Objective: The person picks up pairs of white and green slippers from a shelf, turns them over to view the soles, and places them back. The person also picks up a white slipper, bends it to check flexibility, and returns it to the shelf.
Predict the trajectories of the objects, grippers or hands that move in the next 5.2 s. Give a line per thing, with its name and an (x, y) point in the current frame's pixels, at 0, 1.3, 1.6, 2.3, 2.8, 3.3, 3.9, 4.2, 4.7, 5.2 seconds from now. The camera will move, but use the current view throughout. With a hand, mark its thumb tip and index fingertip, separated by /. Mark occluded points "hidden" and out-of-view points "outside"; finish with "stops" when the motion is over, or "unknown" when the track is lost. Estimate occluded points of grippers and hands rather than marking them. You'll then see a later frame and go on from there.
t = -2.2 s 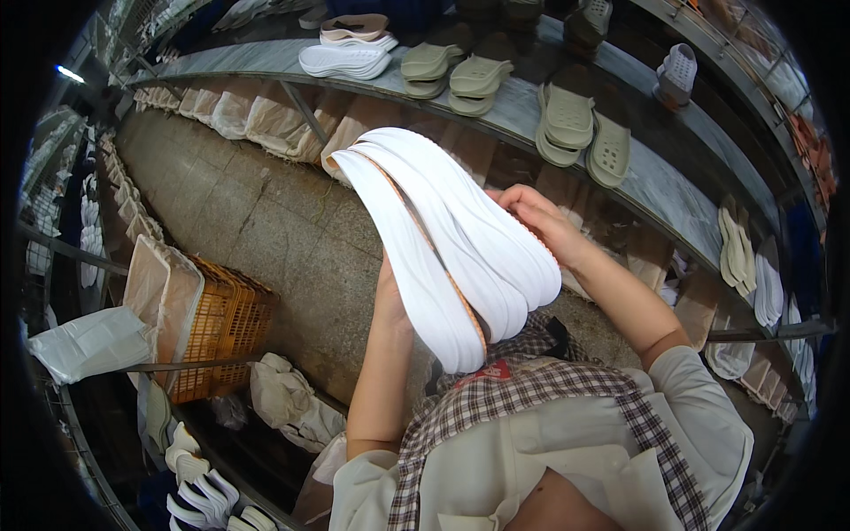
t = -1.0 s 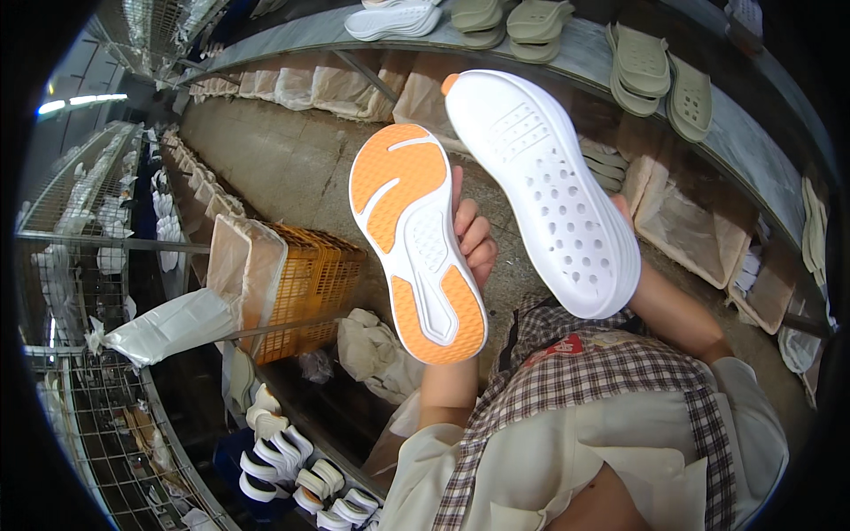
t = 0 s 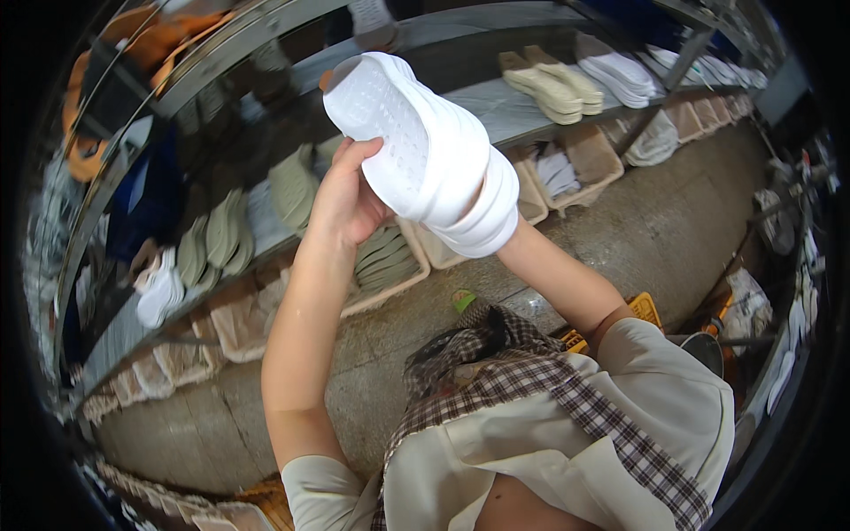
stack of white soles with orange tread: (422, 153) (467, 88) stops
stack of white soles with orange tread: (372, 23) hidden hidden (319, 224) (297, 382) (328, 396) (343, 399) (356, 402) (355, 406) (324, 409)
left hand: (375, 135)/(391, 130) (353, 60)/(361, 65) (347, 67)/(351, 69) (344, 346)/(288, 289) (254, 402)/(276, 383) unknown
right hand: (467, 158)/(438, 135) (517, 195)/(511, 190) (471, 220)/(461, 201) (380, 205)/(333, 221) (293, 340)/(293, 375) (318, 354)/(326, 391) (332, 357)/(343, 389) (348, 362)/(358, 390) (349, 363)/(360, 392) (313, 393)/(318, 391)

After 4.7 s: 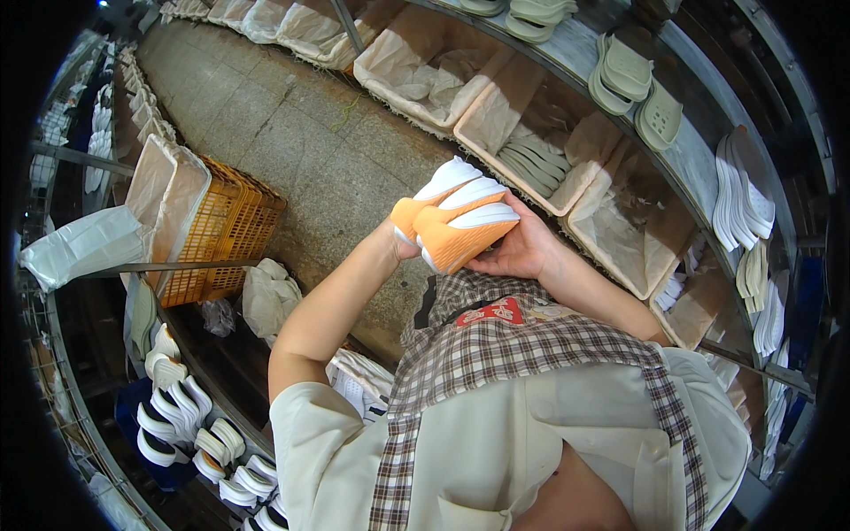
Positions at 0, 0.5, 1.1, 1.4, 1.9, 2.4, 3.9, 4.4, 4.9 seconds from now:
stack of white soles with orange tread: (454, 215) (446, 182) (393, 113) (423, 171) (429, 140) (445, 138) (711, 182) (716, 168) (716, 168)
single white sole with orange tread: hidden hidden hidden hidden hidden hidden (555, 140) (518, 156) (517, 235)
left hand: (442, 191)/(467, 189) (417, 176)/(420, 154) (381, 153)/(375, 131) (392, 165)/(398, 146) (355, 174)/(388, 142) (342, 166)/(387, 131) (532, 142)/(509, 109) (497, 132)/(489, 116) (546, 183)/(561, 175)
right hand: (507, 187)/(470, 212) (486, 166)/(463, 169) (468, 186)/(470, 94) (478, 144)/(444, 91) (554, 141)/(481, 122) (531, 190)/(488, 140) (703, 245)/(703, 220) (677, 235)/(669, 233) (540, 268)/(546, 168)

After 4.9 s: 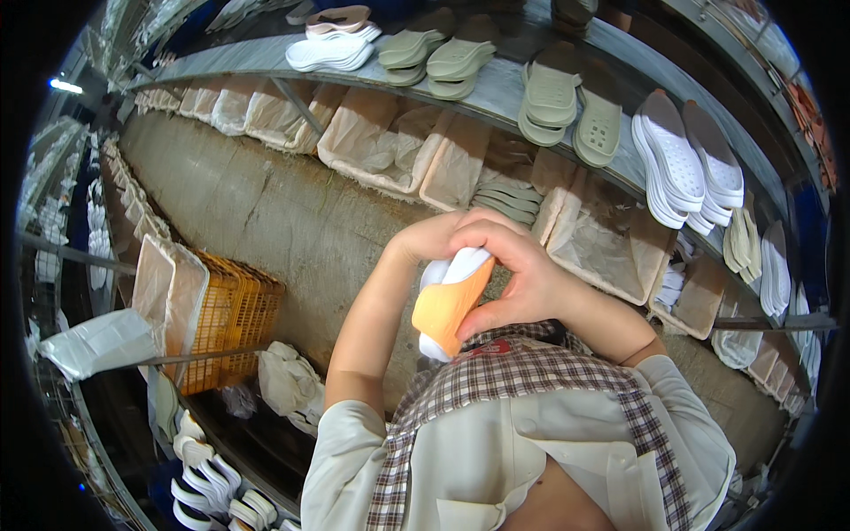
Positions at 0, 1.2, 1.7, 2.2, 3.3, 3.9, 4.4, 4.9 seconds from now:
single white sole with orange tread: (452, 303) (445, 298) (394, 233) (383, 228) (389, 216) (459, 215) (454, 213) (483, 209)
thin red pen: hidden hidden hidden hidden (480, 231) (520, 185) (590, 211) (551, 283)
left hand: (481, 243)/(496, 230) (487, 265)/(503, 242) (369, 227)/(384, 221) (364, 239)/(359, 231) (375, 233)/(359, 214) (442, 237)/(419, 203) (430, 235)/(411, 204) (453, 221)/(443, 186)
right hand: (460, 334)/(445, 248) (441, 324)/(449, 251) (474, 336)/(477, 336) (488, 318)/(490, 313) (522, 255)/(534, 258) (490, 167)/(495, 157) (556, 210)/(553, 187) (519, 299)/(532, 257)

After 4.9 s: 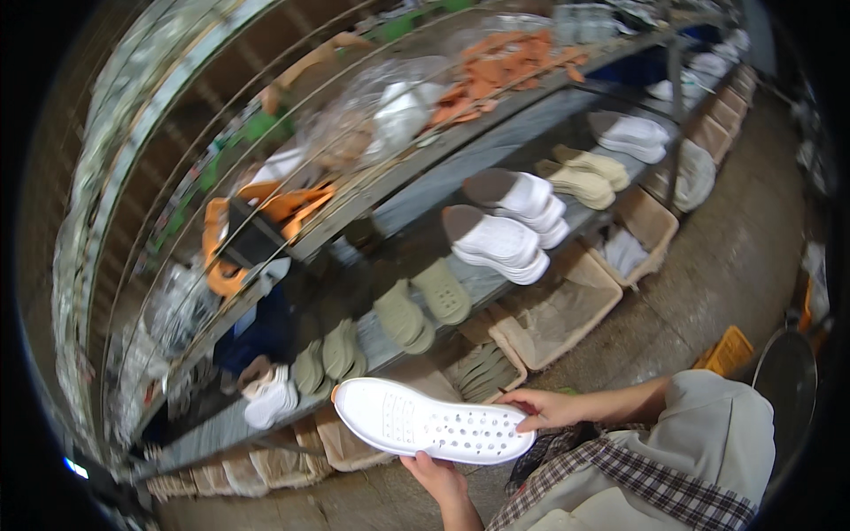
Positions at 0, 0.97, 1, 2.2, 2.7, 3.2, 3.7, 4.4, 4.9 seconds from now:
single white sole with orange tread: (432, 422) (416, 282) (412, 277) (440, 152) (457, 136) (439, 141) (416, 148) stops
thin red pen: (521, 404) (599, 330) (599, 330) hidden hidden hidden hidden hidden hidden
left hand: (421, 447)/(400, 434) (426, 324)/(412, 315) (417, 315)/(405, 308) (440, 154)/(435, 159) (458, 141)/(446, 134) (436, 148)/(445, 130) (421, 151)/(421, 144) stops
right hand: (513, 434)/(493, 407) (585, 338)/(582, 333) (591, 332)/(587, 330) (537, 423)/(545, 427) (527, 421)/(528, 428) (527, 437)/(523, 442) (539, 440)/(531, 444) (558, 419)/(549, 425) (542, 433)/(537, 438)

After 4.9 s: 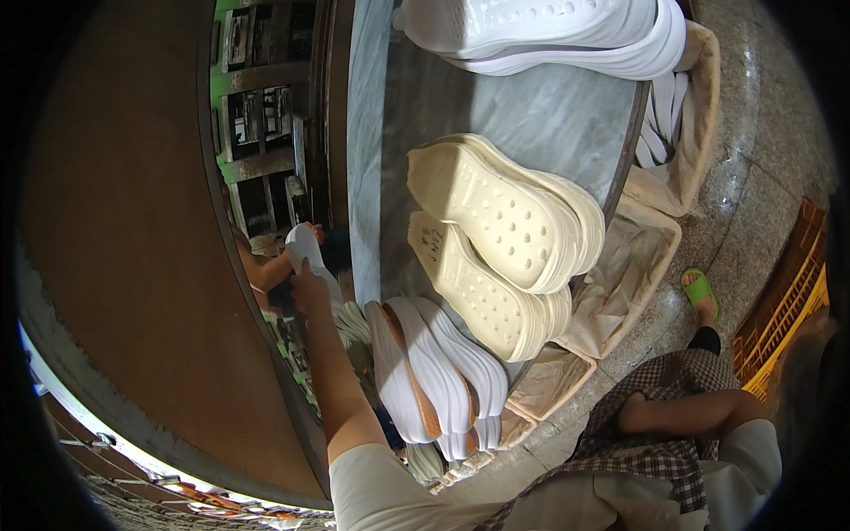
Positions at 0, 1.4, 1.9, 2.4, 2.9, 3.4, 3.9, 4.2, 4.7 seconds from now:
single white sole with orange tread: (311, 262) (339, 33) outside outside outside outside hidden hidden hidden
stack of green soles with tan tread: (349, 332) (349, 332) (349, 332) (349, 332) (349, 332) (349, 332) (349, 332) (344, 332) (370, 457)
left hand: (311, 274)/(305, 259) (291, 61)/(314, 40) outside outside (585, 522)/(579, 512) (592, 513)/(586, 504) (569, 496)/(569, 489) (574, 487)/(575, 481) (570, 493)/(567, 485)
right hand: (622, 424)/(622, 423) (623, 411)/(619, 404) (642, 394)/(641, 386) (623, 433)/(628, 422) (552, 478)/(551, 474) (387, 429)/(378, 421) (366, 312)/(373, 305) (349, 309)/(357, 308) (365, 450)/(379, 446)

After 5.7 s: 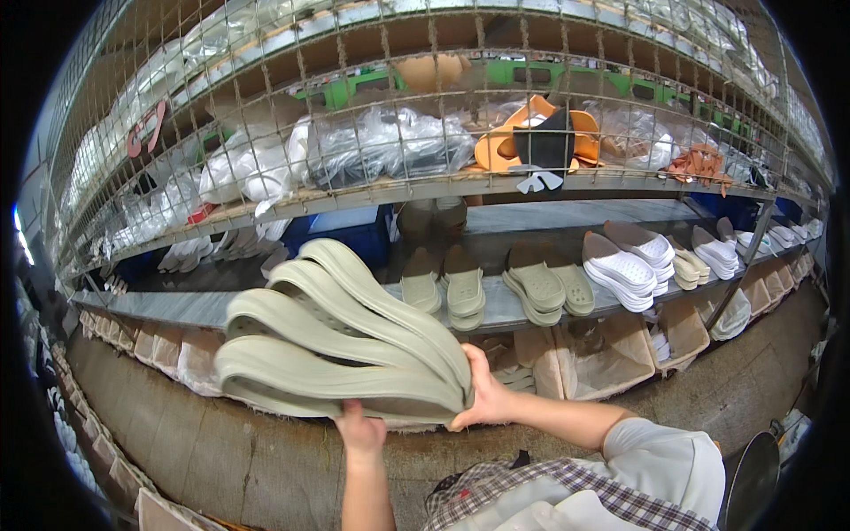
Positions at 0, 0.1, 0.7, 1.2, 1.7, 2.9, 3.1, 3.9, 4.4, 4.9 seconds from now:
stack of green soles with tan tread: (343, 339) (330, 348) (388, 435) (402, 447) (399, 444) (365, 429) (353, 429) (355, 423) (387, 433) (373, 437)
left hand: (346, 396)/(335, 362) (314, 401)/(327, 365) (345, 427)/(371, 413) (359, 443)/(388, 434) (359, 443)/(384, 432) (341, 446)/(360, 427) (344, 448)/(357, 425) (320, 438)/(321, 417) (354, 460)/(368, 440) (344, 458)/(356, 442)
right hand: (445, 418)/(453, 346) (446, 396)/(427, 338) (406, 402)/(396, 418) (412, 408)/(406, 434) (409, 404)/(405, 429) (398, 421)/(391, 400) (400, 429)/(391, 399) (421, 436)/(398, 379) (404, 388)/(384, 372) (417, 401)/(395, 393)

